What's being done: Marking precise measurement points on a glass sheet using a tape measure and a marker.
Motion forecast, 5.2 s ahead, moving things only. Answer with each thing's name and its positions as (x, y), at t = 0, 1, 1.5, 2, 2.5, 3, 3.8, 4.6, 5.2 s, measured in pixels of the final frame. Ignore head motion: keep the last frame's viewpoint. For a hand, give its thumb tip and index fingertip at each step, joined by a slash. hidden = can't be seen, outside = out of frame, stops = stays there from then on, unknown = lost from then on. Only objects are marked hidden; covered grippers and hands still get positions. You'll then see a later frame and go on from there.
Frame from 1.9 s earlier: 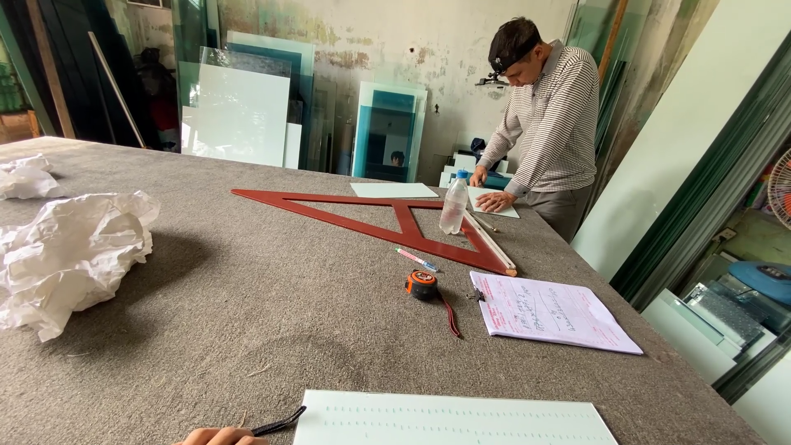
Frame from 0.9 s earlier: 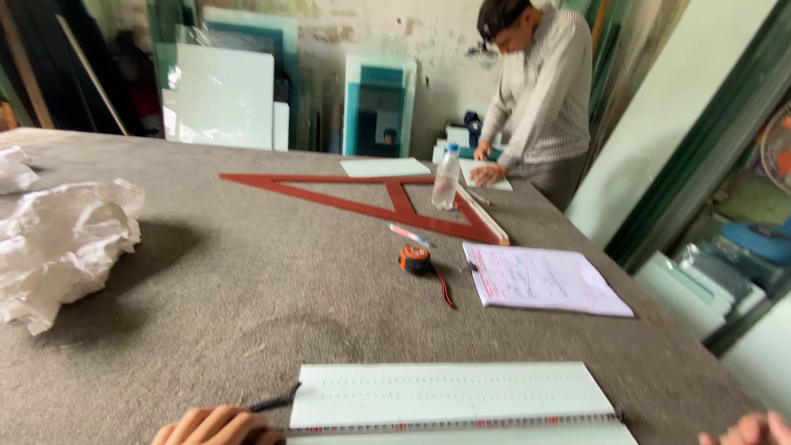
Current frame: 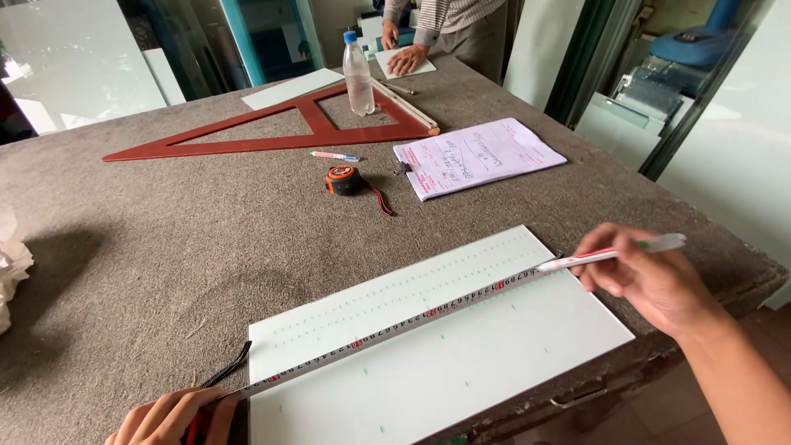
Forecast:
white marker with green band: (608, 253) (538, 278) (535, 278) (536, 279) (535, 277) (531, 280) (531, 281) (523, 280) (522, 280)
left hand: (228, 395)/(223, 394) (226, 405)/(218, 401) (220, 409)/(210, 403) (223, 410)/(213, 402) (228, 404)/(218, 400) (227, 403)/(217, 399) (230, 398)/(221, 396) stops
right hand: (619, 244)/(580, 263) (524, 279)/(518, 291) (519, 279)/(513, 292) (519, 278)/(515, 292) (522, 278)/(516, 287) (516, 283)/(510, 291) (517, 282)/(510, 291) (507, 281)/(503, 293) (506, 282)/(502, 292)

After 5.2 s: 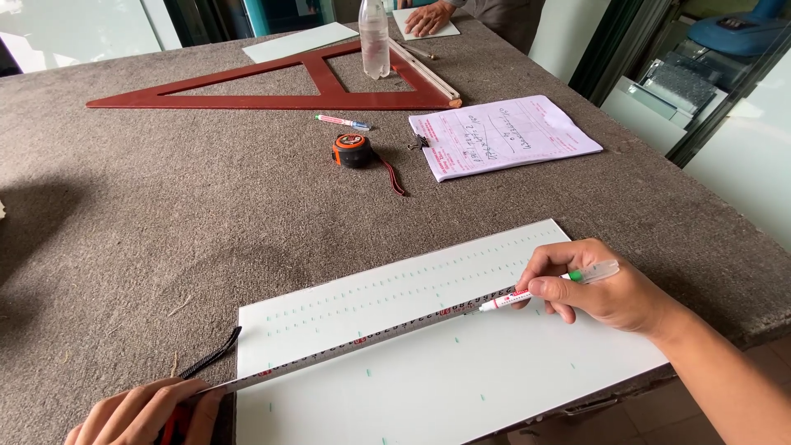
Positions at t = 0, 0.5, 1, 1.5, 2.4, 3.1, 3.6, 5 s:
white marker with green band: (549, 288) (550, 289) (540, 291) (540, 293) (539, 292) (533, 296) (532, 295) (526, 298)

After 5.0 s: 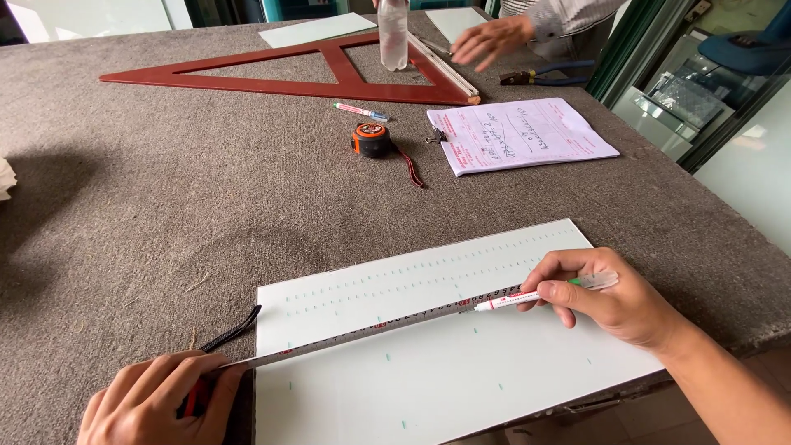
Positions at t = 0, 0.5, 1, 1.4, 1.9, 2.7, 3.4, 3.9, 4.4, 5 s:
white marker with green band: (546, 293) (546, 293) (541, 292) (538, 293) (537, 294) (535, 289) (529, 294) (527, 294) stops
right hand: (540, 289)/(529, 299) (540, 290)/(527, 300) (536, 288)/(523, 298) (532, 290)/(519, 300) (528, 290)/(517, 300) (528, 286)/(514, 295) (522, 291)/(509, 301) (519, 291)/(508, 301) stops

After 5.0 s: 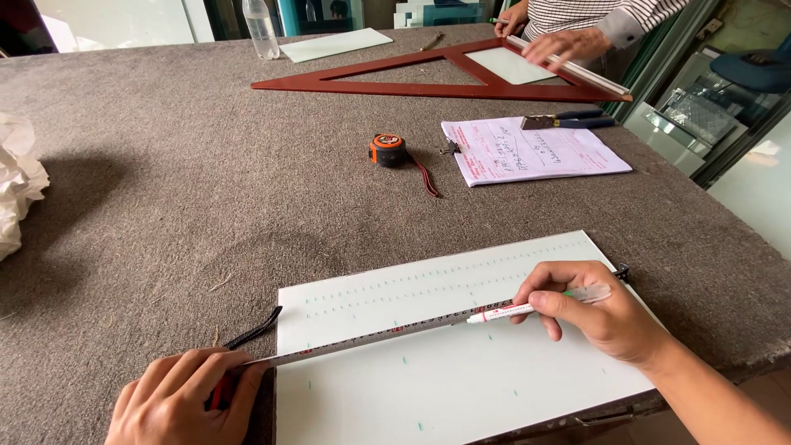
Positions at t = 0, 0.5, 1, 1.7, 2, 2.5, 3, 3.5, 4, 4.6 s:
white marker with green band: (539, 305) (537, 307) (535, 306) (529, 310) (528, 309) (528, 310) (529, 306) (521, 310) stops
right hand: (532, 300)/(520, 311) (528, 302)/(516, 314) (527, 301)/(515, 313) (523, 308)/(512, 315) (520, 309)/(509, 315) (520, 308)/(509, 316) (523, 302)/(509, 310) (514, 308)/(503, 316) stops

